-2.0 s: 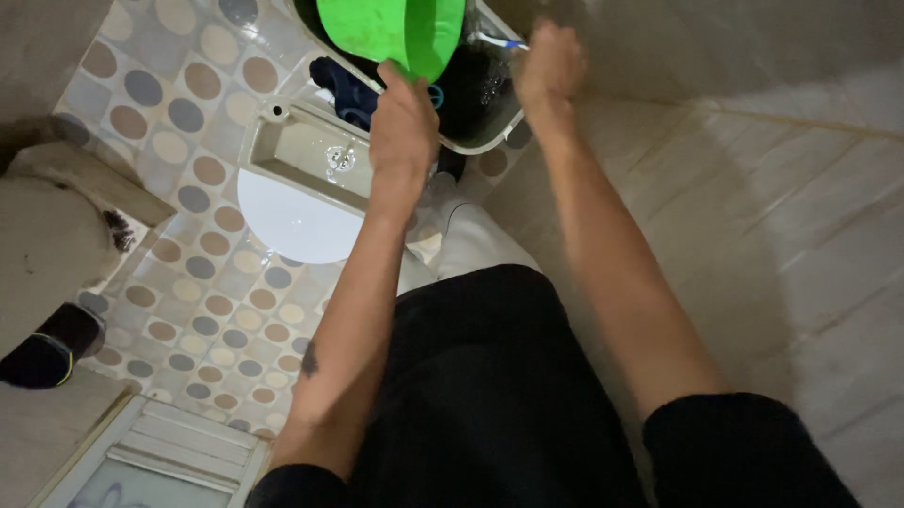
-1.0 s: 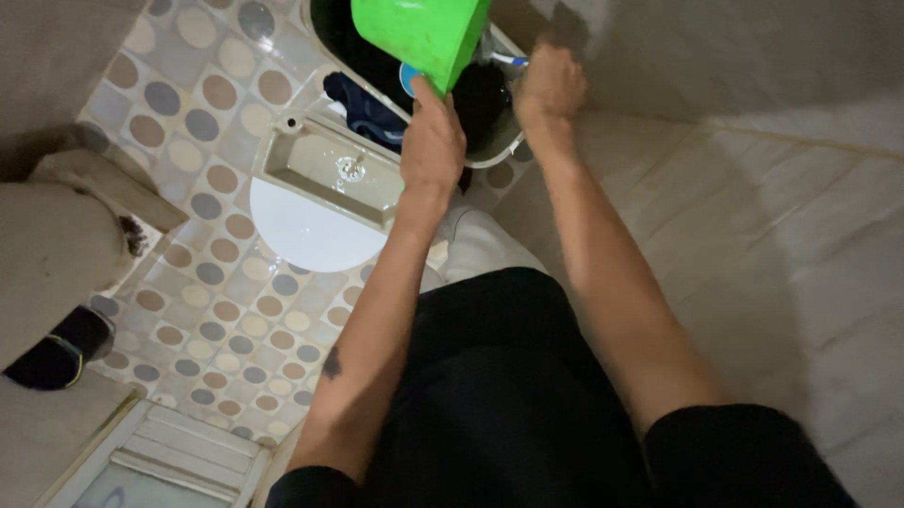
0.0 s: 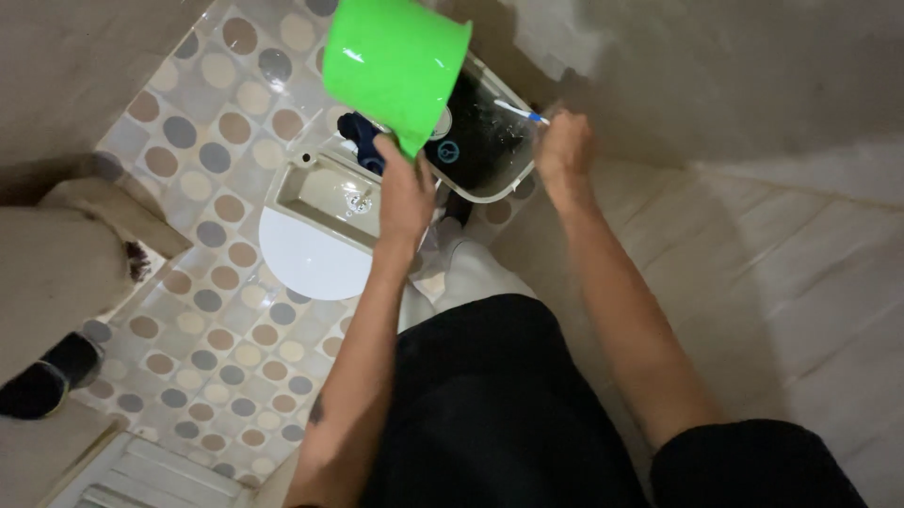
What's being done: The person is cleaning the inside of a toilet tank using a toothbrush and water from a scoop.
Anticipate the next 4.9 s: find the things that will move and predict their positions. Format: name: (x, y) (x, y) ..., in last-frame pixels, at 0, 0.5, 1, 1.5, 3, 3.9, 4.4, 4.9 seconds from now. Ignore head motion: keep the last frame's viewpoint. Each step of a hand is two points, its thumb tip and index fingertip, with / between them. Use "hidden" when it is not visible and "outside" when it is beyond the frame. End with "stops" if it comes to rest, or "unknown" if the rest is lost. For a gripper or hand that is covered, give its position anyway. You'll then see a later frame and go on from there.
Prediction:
green plastic water scoop: (395, 68) (262, 197) (73, 326) outside outside (351, 169) (379, 146) (410, 96)
blue and white toothbrush: (531, 116) (506, 168) (281, 310) (41, 364) (265, 397) (498, 242) (511, 150) (491, 166)
left hand: (425, 152)/(405, 140) (287, 265)/(273, 247) (109, 382)/(115, 365) outside outside (343, 234)/(339, 215) (386, 214)/(369, 197) (392, 200)/(388, 164)
right hand: (540, 123)/(545, 117) (512, 185)/(521, 191) (293, 319)/(285, 326) (53, 371)/(59, 380) (268, 408)/(261, 407) (497, 270)/(500, 260) (531, 165)/(529, 156) (503, 161)/(510, 158)

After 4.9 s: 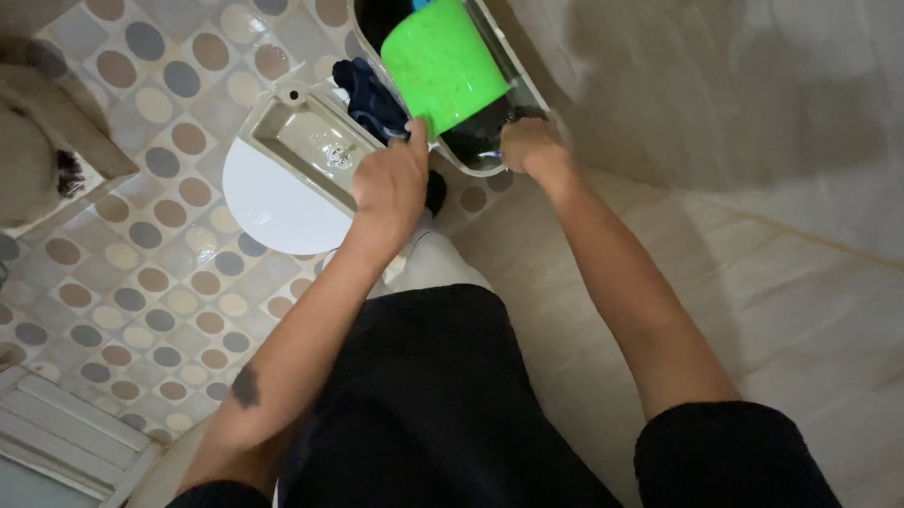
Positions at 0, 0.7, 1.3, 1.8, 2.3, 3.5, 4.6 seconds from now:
green plastic water scoop: (444, 65) (462, 61) (205, 115) outside outside stops
blue and white toothbrush: (496, 154) (473, 162) (288, 171) outside outside (504, 134) (462, 134)
left hand: (404, 165)/(406, 127) (406, 157)/(404, 125) (148, 238)/(157, 215) outside outside (372, 63)/(365, 67) (384, 53)/(368, 59)
right hand: (508, 151)/(515, 150) (489, 155)/(489, 158) (311, 178)/(313, 193) outside (13, 237)/(21, 239) (516, 148)/(509, 141) (470, 145)/(468, 145)

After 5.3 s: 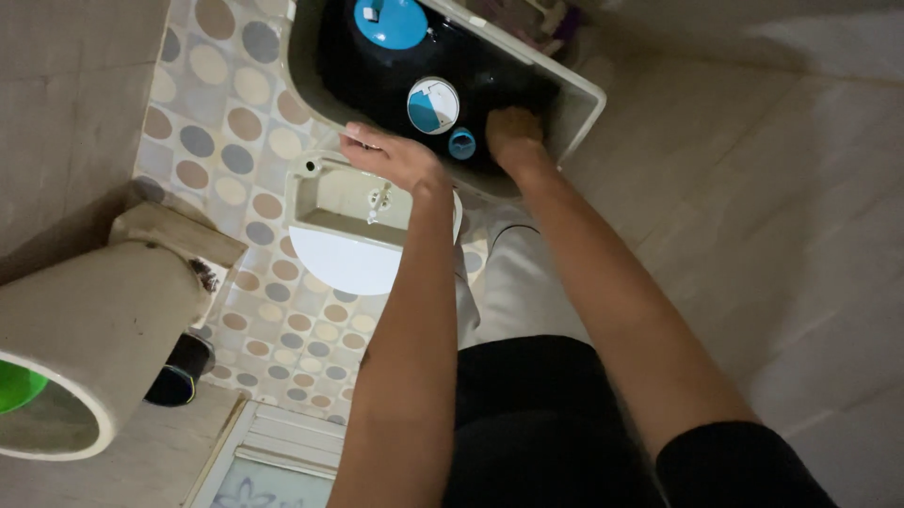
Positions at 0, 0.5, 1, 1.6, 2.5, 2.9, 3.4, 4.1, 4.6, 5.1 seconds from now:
blue and white toothbrush: hidden hidden hidden hidden (481, 156) (481, 159) (485, 155) (482, 155) (486, 135) hidden
small blue plastic tube cap: (462, 143) (462, 143) (462, 143) (413, 125) hidden hidden hidden (389, 88) (375, 116) (424, 148)
left hand: (349, 127)/(351, 125) (348, 123)/(347, 121) (344, 129)/(344, 125) (343, 133)/(345, 123) (344, 138)/(339, 131) (354, 128)/(328, 125) (390, 87)/(389, 83) (379, 98)/(370, 82) (397, 142)/(364, 101) (426, 172)/(419, 127)
right hand: (501, 137)/(501, 136) (489, 159)/(492, 159) (483, 153)/(486, 159) (480, 163)/(481, 172) (490, 161)/(494, 170) (495, 166)/(503, 173) (495, 159)/(498, 168) (494, 158)/(491, 159) (498, 149)/(500, 147) (494, 158)/(497, 154)

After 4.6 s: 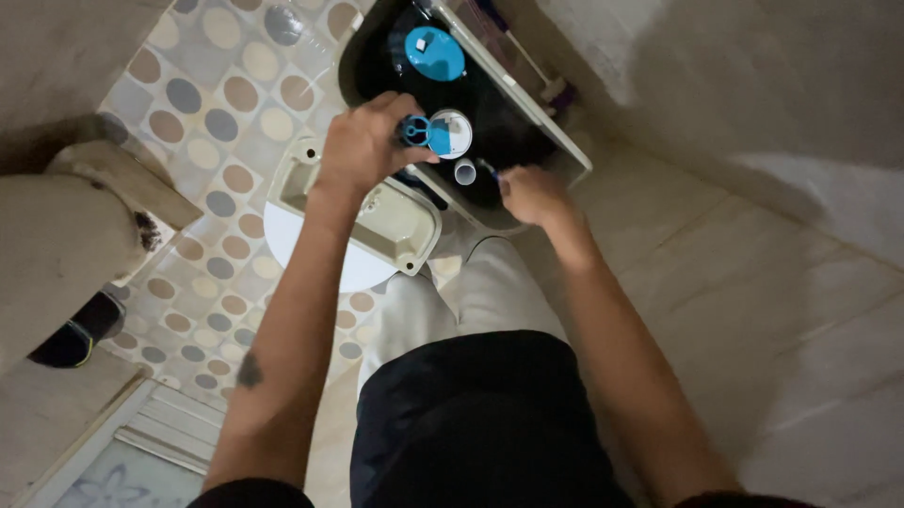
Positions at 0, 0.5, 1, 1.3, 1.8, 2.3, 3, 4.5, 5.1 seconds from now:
blue and white toothbrush: (493, 172) hidden hidden hidden hidden hidden (469, 192) (468, 200) (480, 196)
small blue plastic tube cap: (415, 131) (443, 170) (470, 180) stops
left hand: (431, 159)/(415, 117) (443, 189)/(450, 151) (467, 194)/(464, 162) (461, 183)/(465, 163) (461, 188)/(461, 163) (418, 119)/(425, 89) (423, 115)/(430, 91) (423, 120)/(433, 101) (424, 124)/(433, 109)
right hand: (501, 187)/(501, 186) (490, 193)/(492, 191) (490, 192)/(493, 191) (487, 196)/(492, 192) (481, 195)/(488, 189) (475, 190)/(475, 191) (471, 201)/(473, 204) (488, 221)/(487, 227) (489, 196)/(491, 202)

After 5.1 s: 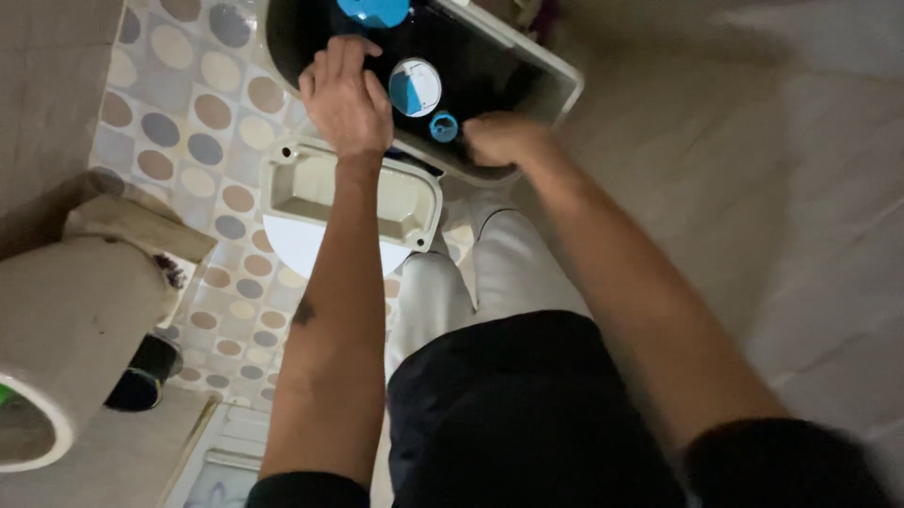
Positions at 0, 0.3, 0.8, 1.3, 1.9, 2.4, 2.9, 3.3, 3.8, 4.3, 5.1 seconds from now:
left hand: (374, 75)/(378, 55) (374, 70)/(381, 50) (373, 77)/(380, 59) (373, 66)/(373, 48) (368, 56)/(363, 41) (393, 53)/outside (395, 71)/(388, 47) (394, 66)/(388, 27) (422, 77)/(428, 80) (420, 64)/(420, 67) (424, 67)/(426, 69)
right hand: (477, 143)/(483, 149) (493, 153)/(496, 159) (492, 139)/(490, 134) (518, 136)/(521, 132) (541, 101)/(545, 93) (535, 133)/(525, 123) (530, 129)/(522, 121) (615, 139)/(604, 133) (618, 171)/(609, 165) (551, 139)/(549, 138) (528, 110)/(539, 114)

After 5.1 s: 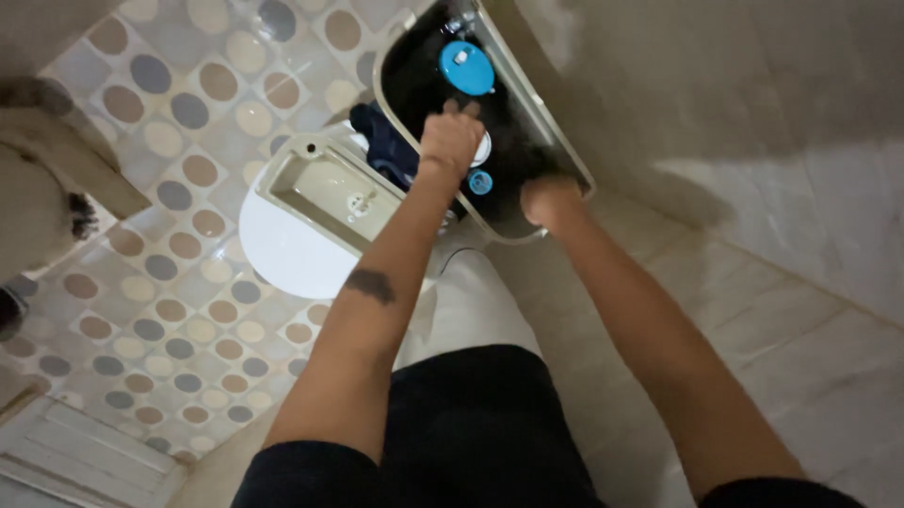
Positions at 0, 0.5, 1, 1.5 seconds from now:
left hand: (467, 134)/(466, 136) (468, 129)/(470, 132) (475, 123)/(473, 128) (483, 134)/(485, 140)
right hand: (529, 197)/(534, 202) (505, 224)/(517, 226) (503, 222)/(509, 219) (487, 216)/(505, 211)

